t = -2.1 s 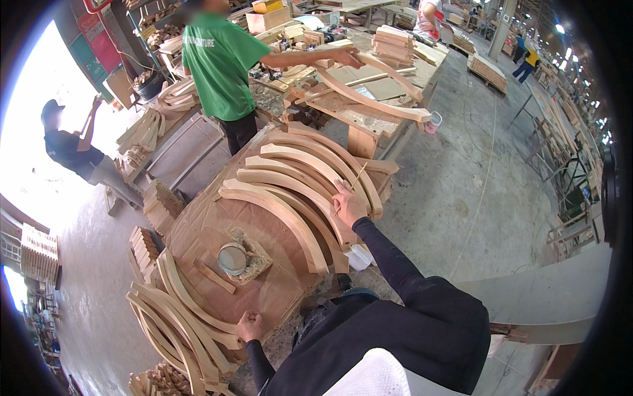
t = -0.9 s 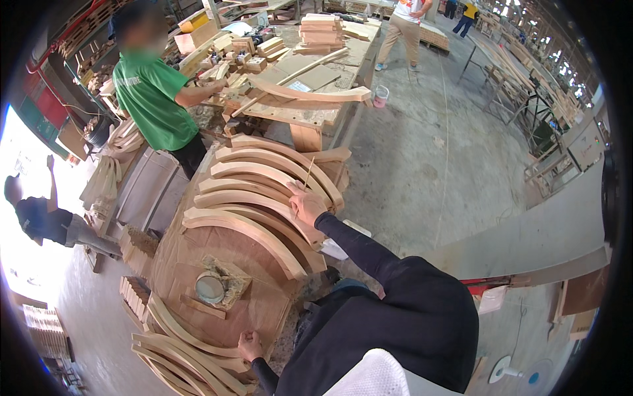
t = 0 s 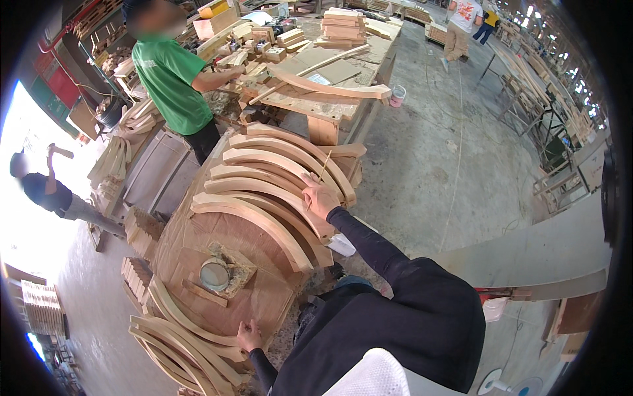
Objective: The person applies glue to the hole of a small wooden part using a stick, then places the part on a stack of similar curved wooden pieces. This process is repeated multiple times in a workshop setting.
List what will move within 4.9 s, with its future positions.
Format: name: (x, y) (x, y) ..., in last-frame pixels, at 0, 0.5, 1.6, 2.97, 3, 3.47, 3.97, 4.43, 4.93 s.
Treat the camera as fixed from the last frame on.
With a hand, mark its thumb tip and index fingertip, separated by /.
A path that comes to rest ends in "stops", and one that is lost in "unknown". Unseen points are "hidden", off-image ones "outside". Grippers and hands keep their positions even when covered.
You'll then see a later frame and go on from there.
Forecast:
left hand: (252, 320)/(252, 328) (252, 321)/(253, 330) (252, 321)/(253, 329) (252, 322)/(252, 329) (252, 322)/(252, 329) (253, 320)/(252, 329) (252, 322)/(251, 332) (196, 324)/(196, 328) (197, 356)/(189, 354)
right hand: (307, 198)/(312, 201) (307, 198)/(312, 202) (307, 198)/(311, 201) (308, 197)/(310, 199) (307, 197)/(309, 199) (309, 195)/(308, 196) (309, 193)/(308, 193) (312, 187)/(309, 185) (321, 183)/(319, 165)

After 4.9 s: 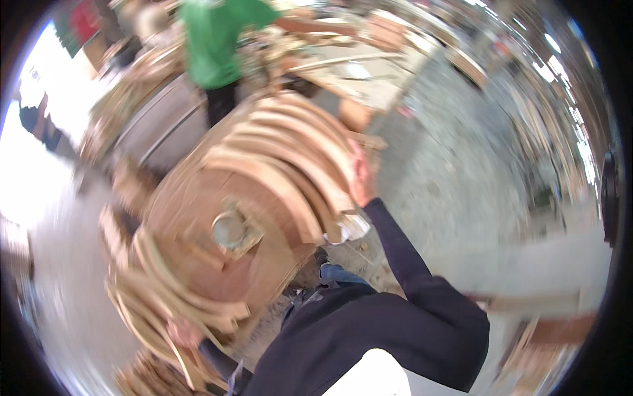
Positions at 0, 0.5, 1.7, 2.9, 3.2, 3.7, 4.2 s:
thin wooden glue stick: hidden (330, 176) (260, 214) (264, 217) (264, 215) (262, 209) (234, 224)
curved wooden piece with end hole: (168, 319) (147, 305) (186, 284) (176, 280) (171, 276) (169, 263) (163, 258)
left hand: (175, 324)/(166, 320) (153, 312)/(152, 311) (201, 301)/(204, 304) (191, 295)/(195, 283) (184, 287)/(188, 277) (182, 263)/(183, 272) (179, 247)/(184, 251)
right hand: (356, 160)/(354, 144) (361, 164)/(328, 170) (258, 216)/(257, 215) (268, 213)/(266, 213) (268, 210)/(267, 211) (270, 205)/(268, 202) (244, 209)/(244, 214)

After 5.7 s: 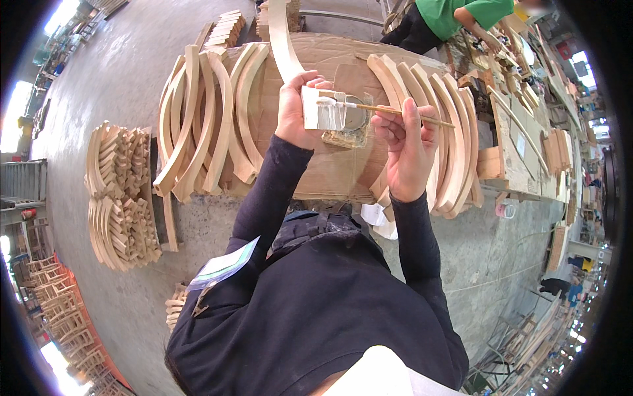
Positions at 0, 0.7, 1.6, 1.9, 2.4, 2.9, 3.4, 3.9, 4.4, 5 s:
thin wooden glue stick: (388, 112) (429, 124) (447, 118) (446, 122) (451, 135) (454, 123) (426, 137) (394, 141) (401, 138) (400, 157)
curved wooden piece with end hole: (288, 63) (291, 66) (277, 57) (281, 54) (277, 51) (273, 46) (281, 35) (283, 35) (284, 37) (299, 38)
left hand: (314, 72)/(307, 83) (317, 71)/(312, 79) (303, 56)/(301, 60) (306, 52)/(306, 56) (303, 47)/(300, 52) (301, 43)/(298, 50) (303, 35)/(296, 48) (304, 39)/(298, 49) (305, 41)/(300, 51) (321, 44)/(316, 53)
right hand: (412, 104)/(409, 114) (409, 116)/(420, 112) (412, 108)/(427, 114) (415, 111)/(430, 116) (420, 122)/(435, 126) (426, 112)/(440, 119) (435, 144)/(450, 148) (401, 155)/(414, 157) (407, 152)/(419, 155) (398, 164)/(413, 168)

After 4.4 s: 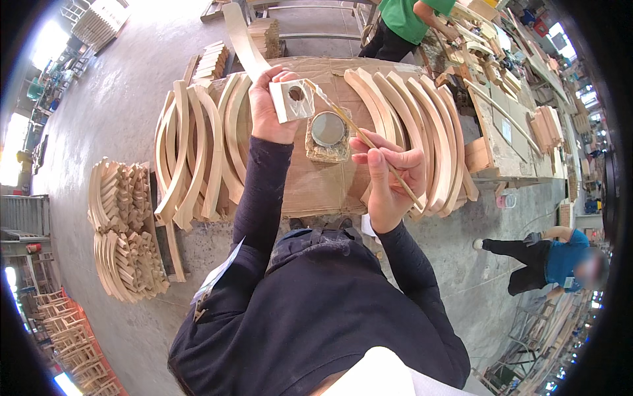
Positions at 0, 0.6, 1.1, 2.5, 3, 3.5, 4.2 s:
thin wooden glue stick: (366, 142) (369, 159) (360, 154) hidden (489, 152) (523, 144) (506, 136)
curved wooden piece with end hole: (256, 66) (273, 66) (264, 71) (370, 40) (504, 140) (512, 138) (497, 126)
left hand: (276, 67)/(272, 77) (290, 68)/(287, 78) (284, 69)/(288, 72) (375, 99)/(351, 79) (439, 187)/(448, 175) (370, 196)/(368, 194) (377, 192)/(372, 180)
right hand: (373, 153)/(386, 154) (368, 166)/(383, 167) (360, 165)/(375, 167) (444, 133)/(436, 114) (487, 145)/(492, 137) (506, 147)/(511, 136) (491, 136)/(497, 124)

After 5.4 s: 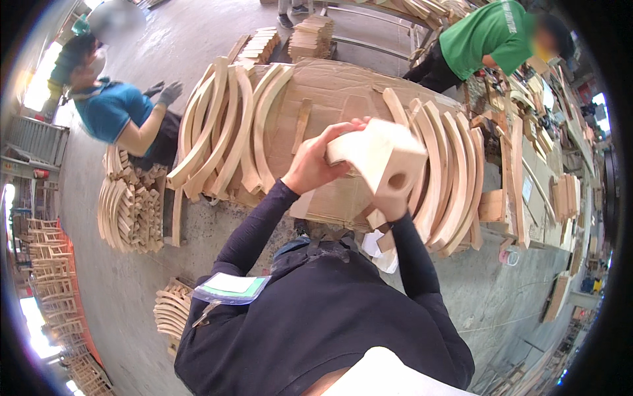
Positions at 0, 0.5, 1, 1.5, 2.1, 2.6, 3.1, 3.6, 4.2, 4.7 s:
thin wooden glue stick: hidden (395, 163) (382, 158) (385, 163) (376, 170) (380, 164) (385, 161) (396, 163) (389, 168) (378, 181)
curved wooden piece with end hole: (354, 153) (236, 167) (220, 173) (244, 187) (261, 191) (272, 189) (291, 180) (297, 179) (303, 181) (303, 177)
left hand: (350, 166)/(350, 126) (241, 141)/(234, 115) (212, 177)/(236, 154) (248, 183)/(263, 169) (271, 182)/(279, 179) (280, 178)/(285, 185) (302, 171)/(298, 185) (307, 165)/(304, 184) (314, 169)/(311, 187) (313, 164)/(312, 183)
right hand: (366, 154)/(371, 130) (414, 168)/(401, 155) (372, 153)/(371, 155) (371, 157)/(373, 159) (377, 167)/(376, 165) (387, 164)/(384, 166) (391, 165)/(390, 164) (407, 165)/(400, 168) (397, 170)/(397, 170) (388, 186)/(391, 186)

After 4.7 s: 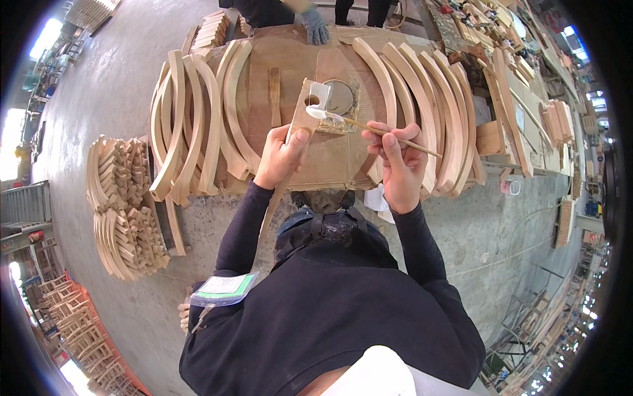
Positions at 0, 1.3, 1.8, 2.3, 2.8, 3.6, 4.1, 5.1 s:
thin wooden glue stick: (378, 132) (421, 110) (427, 92) (441, 71) (428, 121) (417, 124) (407, 129) (502, 193)
curved wooden piece with end hole: (293, 147) (305, 127) (308, 122) (309, 115) (306, 110) (297, 116) (309, 115) (479, 65)
left hand: (301, 129)/(303, 151) (322, 133)/(315, 134) (325, 130)/(315, 122) (331, 124)/(312, 112) (321, 112)/(320, 111) (300, 103)/(315, 119) (318, 101)/(318, 121) (485, 87)/(462, 77)
right hand: (390, 135)/(393, 135) (416, 107)/(423, 108) (397, 94)/(406, 92) (412, 67)/(424, 74) (429, 114)/(443, 123) (430, 132)/(438, 137) (412, 141)/(424, 146) (503, 196)/(499, 207)

